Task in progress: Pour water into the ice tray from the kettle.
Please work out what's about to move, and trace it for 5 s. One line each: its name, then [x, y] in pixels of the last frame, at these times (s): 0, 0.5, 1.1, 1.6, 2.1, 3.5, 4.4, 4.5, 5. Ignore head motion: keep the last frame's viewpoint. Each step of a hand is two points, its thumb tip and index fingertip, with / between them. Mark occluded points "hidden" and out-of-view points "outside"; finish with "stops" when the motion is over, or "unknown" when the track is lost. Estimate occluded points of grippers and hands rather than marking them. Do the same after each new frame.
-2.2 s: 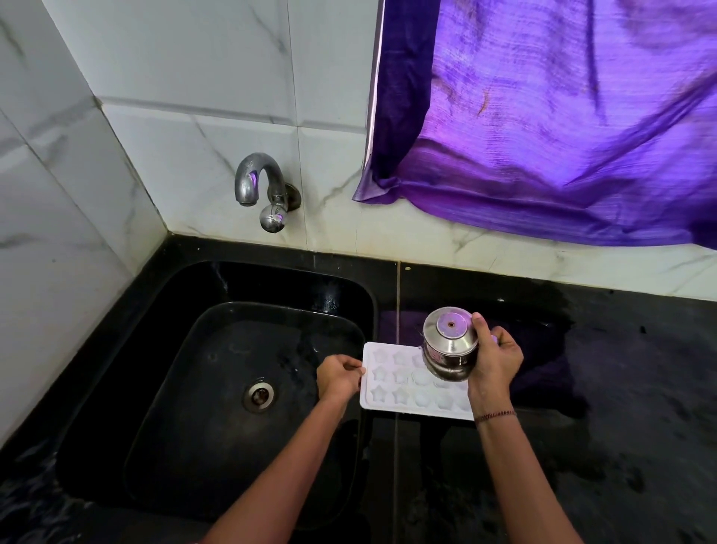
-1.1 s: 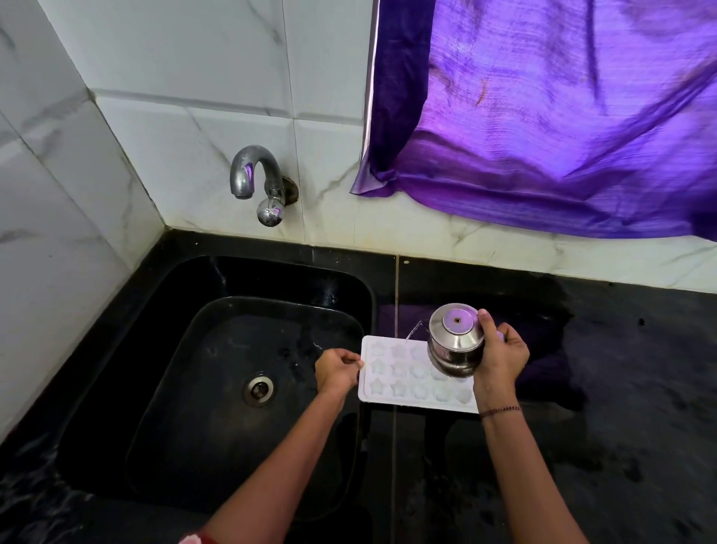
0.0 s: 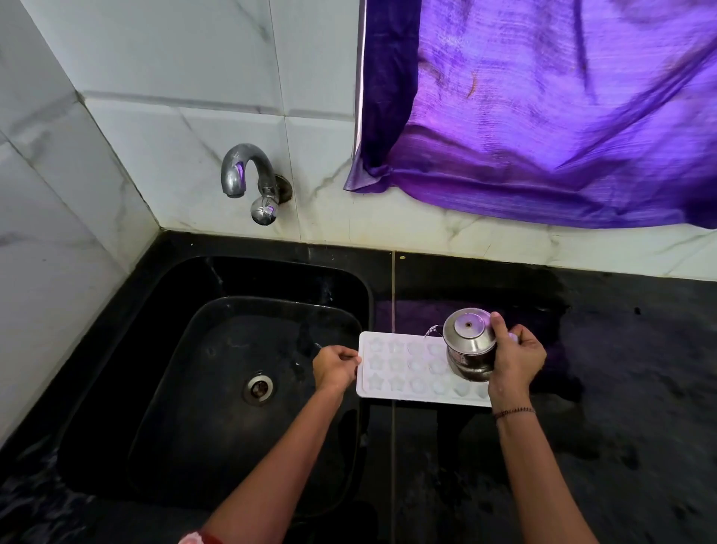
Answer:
small steel kettle: [470, 343] [478, 342] [494, 347] [500, 346] [517, 344] [513, 355] [524, 356] stops
left hand: [357, 359]/[359, 356] [356, 359]/[359, 357] [358, 360]/[360, 358] [355, 359]/[358, 356] [355, 359]/[357, 357] [357, 357]/[360, 330] stops
right hand: [494, 315]/[506, 342] [503, 316]/[519, 345] [518, 318]/[533, 349] [521, 315]/[538, 345] [539, 316]/[559, 347] [535, 327]/[550, 357] [547, 329]/[563, 362] [548, 330]/[562, 362] [557, 334]/[569, 365]

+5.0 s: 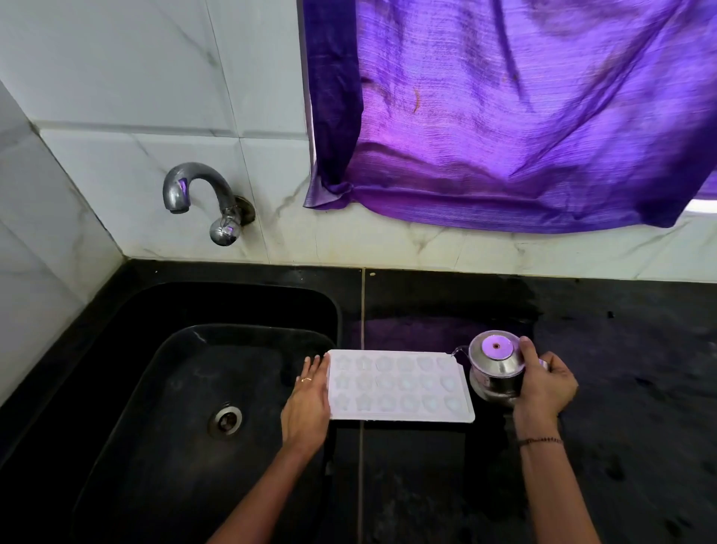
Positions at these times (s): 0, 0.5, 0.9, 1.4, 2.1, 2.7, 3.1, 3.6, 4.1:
small steel kettle: [496, 366] [501, 374] [501, 379] [504, 380] [491, 377] [487, 375] [483, 371] [468, 369] [460, 371]
right hand: [522, 338]/[536, 370] [527, 345]/[544, 377] [521, 347]/[540, 380] [524, 351]/[544, 383] [511, 346]/[531, 378] [505, 345]/[525, 378] [503, 343]/[525, 377] [488, 338]/[510, 371] [478, 339]/[501, 372]

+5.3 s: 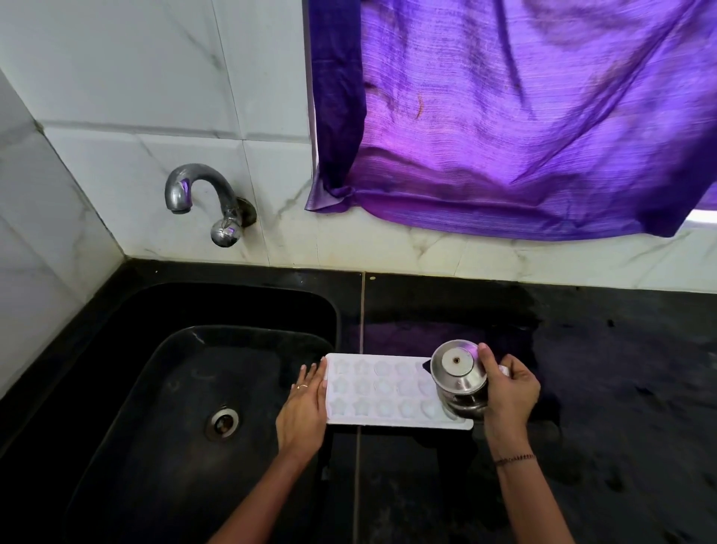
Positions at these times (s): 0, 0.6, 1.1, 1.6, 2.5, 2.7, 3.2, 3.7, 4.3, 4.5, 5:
small steel kettle: [460, 377] [437, 373] [431, 373] [433, 372] [408, 368] [407, 368] [404, 365] [386, 369] [384, 368] [385, 369] [381, 380]
right hand: [480, 346]/[500, 379] [453, 340]/[473, 370] [446, 341]/[465, 369] [448, 341]/[467, 370] [416, 335]/[437, 363] [416, 335]/[437, 363] [420, 332]/[439, 359] [396, 334]/[419, 360] [396, 333]/[417, 358] [399, 335]/[421, 359] [393, 345]/[415, 370]

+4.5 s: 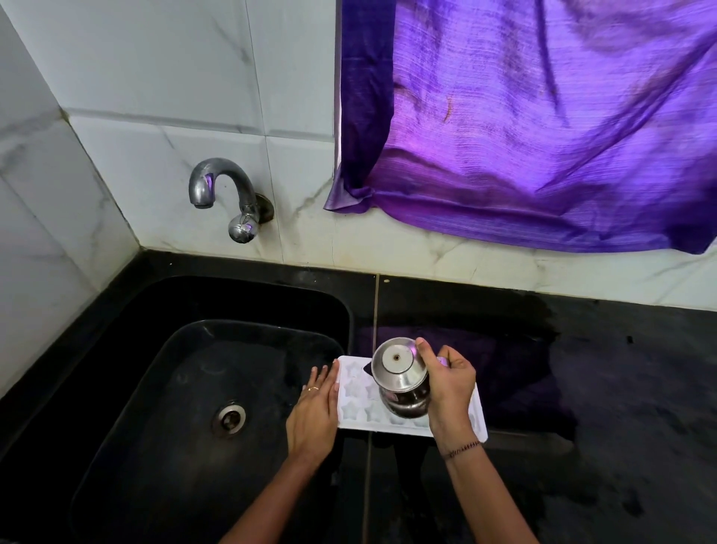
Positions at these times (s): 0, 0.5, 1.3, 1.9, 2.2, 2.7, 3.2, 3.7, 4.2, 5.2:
small steel kettle: [401, 376] [397, 387] [399, 388] [414, 396] [420, 397] [428, 396] [445, 401] [449, 402] [452, 402] [479, 406]
right hand: [416, 342]/[440, 369] [410, 352]/[433, 380] [411, 352]/[434, 381] [427, 359]/[452, 391] [432, 361]/[455, 394] [440, 361]/[461, 390] [459, 367]/[481, 399] [463, 370]/[484, 403] [466, 368]/[487, 402] [495, 374]/[518, 411]

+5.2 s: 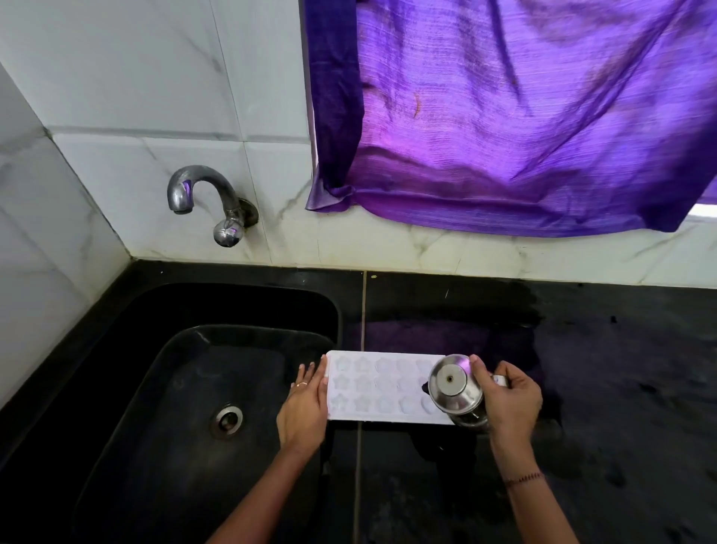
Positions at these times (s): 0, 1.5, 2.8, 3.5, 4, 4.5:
small steel kettle: [459, 389] [477, 393] [511, 404] [516, 404] [482, 399] [392, 349]
left hand: [323, 377]/[323, 353] [322, 377]/[323, 354] [323, 376]/[323, 353] [324, 379]/[318, 356] [369, 381]/[360, 359] [367, 336]/[376, 330]
right hand: [474, 358]/[495, 391] [495, 361]/[516, 395] [528, 374]/[549, 410] [533, 373]/[549, 411] [508, 367]/[534, 407] [414, 319]/[423, 339]

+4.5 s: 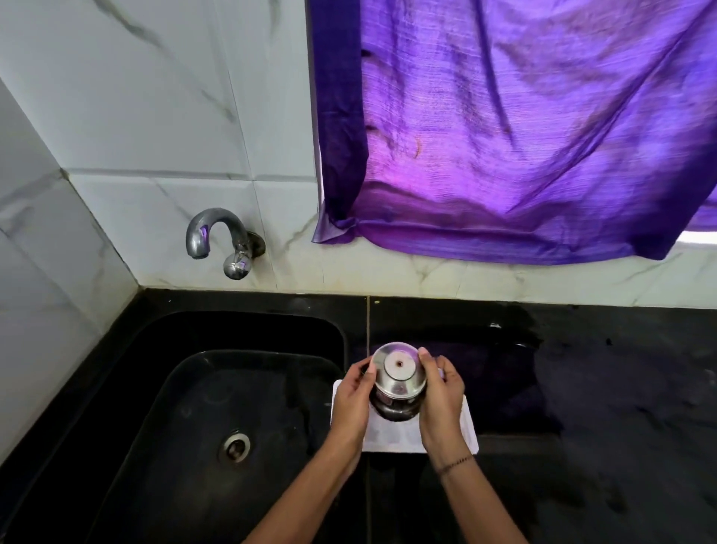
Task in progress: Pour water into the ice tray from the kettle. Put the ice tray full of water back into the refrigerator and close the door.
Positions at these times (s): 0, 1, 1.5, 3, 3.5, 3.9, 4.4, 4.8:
white plastic ice tray: [402, 416] [402, 416] [402, 416] [338, 495] outside outside outside hidden
small steel kettle: [399, 380] [382, 338] [383, 338] [383, 338] [383, 338] [383, 338] hidden hidden
left hand: [375, 369]/[384, 363] [364, 329]/[367, 321] [336, 356]/[333, 346] outside/[249, 529] outside outside unknown
right hand: [420, 351]/[429, 372] [396, 315]/[393, 314] [449, 340]/[446, 334] [406, 454]/[401, 443] [309, 515]/[303, 500] outside outside outside

